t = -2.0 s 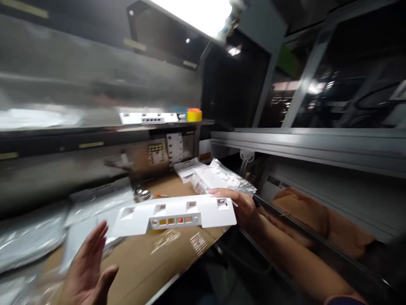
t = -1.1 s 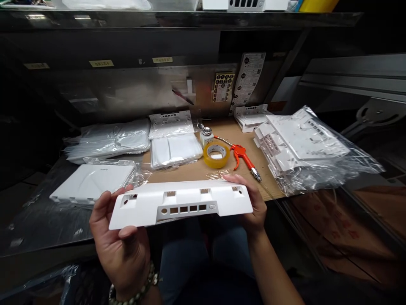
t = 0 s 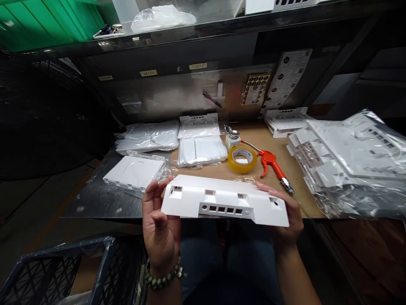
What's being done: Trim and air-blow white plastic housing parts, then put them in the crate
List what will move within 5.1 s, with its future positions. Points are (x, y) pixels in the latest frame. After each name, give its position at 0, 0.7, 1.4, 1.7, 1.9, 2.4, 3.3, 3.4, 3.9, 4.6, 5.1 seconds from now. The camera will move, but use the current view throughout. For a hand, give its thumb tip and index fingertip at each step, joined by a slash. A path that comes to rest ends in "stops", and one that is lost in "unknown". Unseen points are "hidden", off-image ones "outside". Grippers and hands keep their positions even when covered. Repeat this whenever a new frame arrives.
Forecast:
white plastic router housing: (225, 200) (187, 201) (186, 202) (182, 201) (179, 201) (173, 203) (182, 198) (182, 199) (184, 199) (185, 199) (187, 200)
small white wiping pad: (242, 159) (241, 144) (240, 134) (240, 127) (242, 128) (240, 126) (208, 197) (208, 197) (213, 195) (193, 218) (178, 255)
left hand: (150, 205)/(154, 180) (150, 204)/(157, 188) (153, 205)/(157, 189) (149, 207)/(152, 192) (145, 209)/(148, 194) (135, 215)/(140, 198) (150, 218)/(144, 194) (151, 219)/(144, 195) (155, 217)/(151, 192) (161, 212)/(163, 192) (162, 208)/(172, 193)
right hand: (263, 209)/(271, 193) (236, 157)/(237, 157) (233, 138)/(237, 133) (240, 126)/(242, 130) (243, 126)/(240, 128) (238, 128)/(236, 126) (212, 199)/(210, 195) (212, 199)/(211, 195) (216, 195)/(215, 193) (193, 217)/(190, 215) (181, 250)/(176, 250)

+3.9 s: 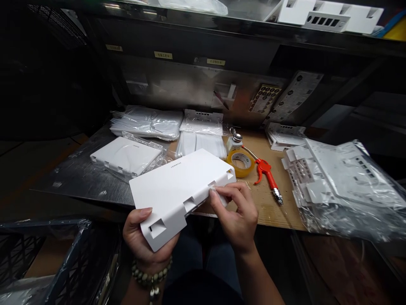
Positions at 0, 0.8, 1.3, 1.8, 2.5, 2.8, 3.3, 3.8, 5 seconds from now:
white plastic router housing: (181, 191) (183, 192) (185, 193) (186, 191) (192, 195) (198, 197) (201, 197) (214, 193) (201, 181)
small white wiping pad: (214, 192) (193, 211) (176, 246) (139, 262) (251, 183) (252, 184) (253, 185) (274, 183) (243, 204)
left hand: (150, 205)/(146, 178) (157, 201)/(160, 181) (158, 197)/(170, 184) (163, 198)/(173, 193) (111, 206)/(142, 176) (124, 204)/(152, 178) (161, 191)/(164, 179) (183, 207)/(186, 199) (176, 170)/(181, 159)
right hand: (216, 192)/(216, 190) (190, 211)/(188, 209) (175, 243)/(171, 242) (151, 259)/(143, 255) (252, 181)/(242, 178) (251, 183)/(242, 180) (256, 185)/(245, 184) (280, 184)/(270, 183) (237, 207)/(239, 195)

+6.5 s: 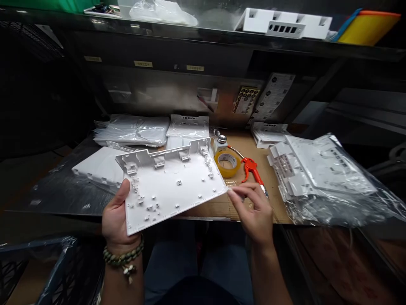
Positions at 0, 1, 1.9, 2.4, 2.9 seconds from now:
white plastic router housing: (171, 186) (177, 210) (188, 197) (206, 194) hidden
orange air blow gun: (251, 169) (251, 169) (251, 169) (251, 169) (240, 162)
small white wiping pad: (229, 190) (232, 162) (225, 166) (214, 163) hidden
left hand: (127, 181)/(143, 163) (129, 196)/(146, 186) (163, 191)/(153, 171) (207, 185)/(196, 162) unknown
right hand: (234, 191)/(233, 189) (234, 164)/(231, 162) (229, 169)/(227, 166) (219, 169)/(216, 163) (232, 151)/(233, 152)

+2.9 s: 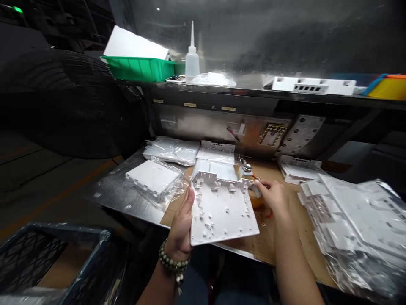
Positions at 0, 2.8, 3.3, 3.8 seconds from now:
white plastic router housing: hidden (126, 277) (143, 255) (161, 230)
orange air blow gun: (265, 193) (218, 292) outside (280, 205)
right hand: (257, 180)/(258, 182) outside outside (273, 191)/(280, 192)

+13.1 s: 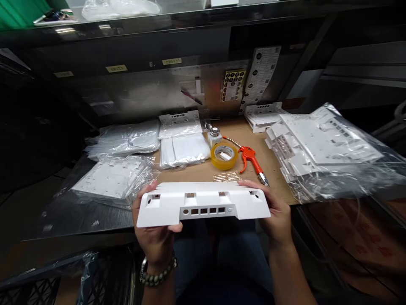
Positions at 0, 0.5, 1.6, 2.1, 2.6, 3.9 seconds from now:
white plastic router housing: (203, 203) (213, 206) (208, 200) (205, 195) (204, 198) (207, 203)
left hand: (184, 224)/(148, 187) (116, 239)/(149, 180) (149, 195)/(169, 187) (143, 197)/(170, 187) (139, 201)/(166, 189) (162, 221)/(171, 216)
right hand: (247, 198)/(245, 184) (267, 207)/(264, 196) (263, 192)/(251, 188) (257, 190)/(246, 185) (260, 195)/(249, 189) (255, 196)/(256, 188)

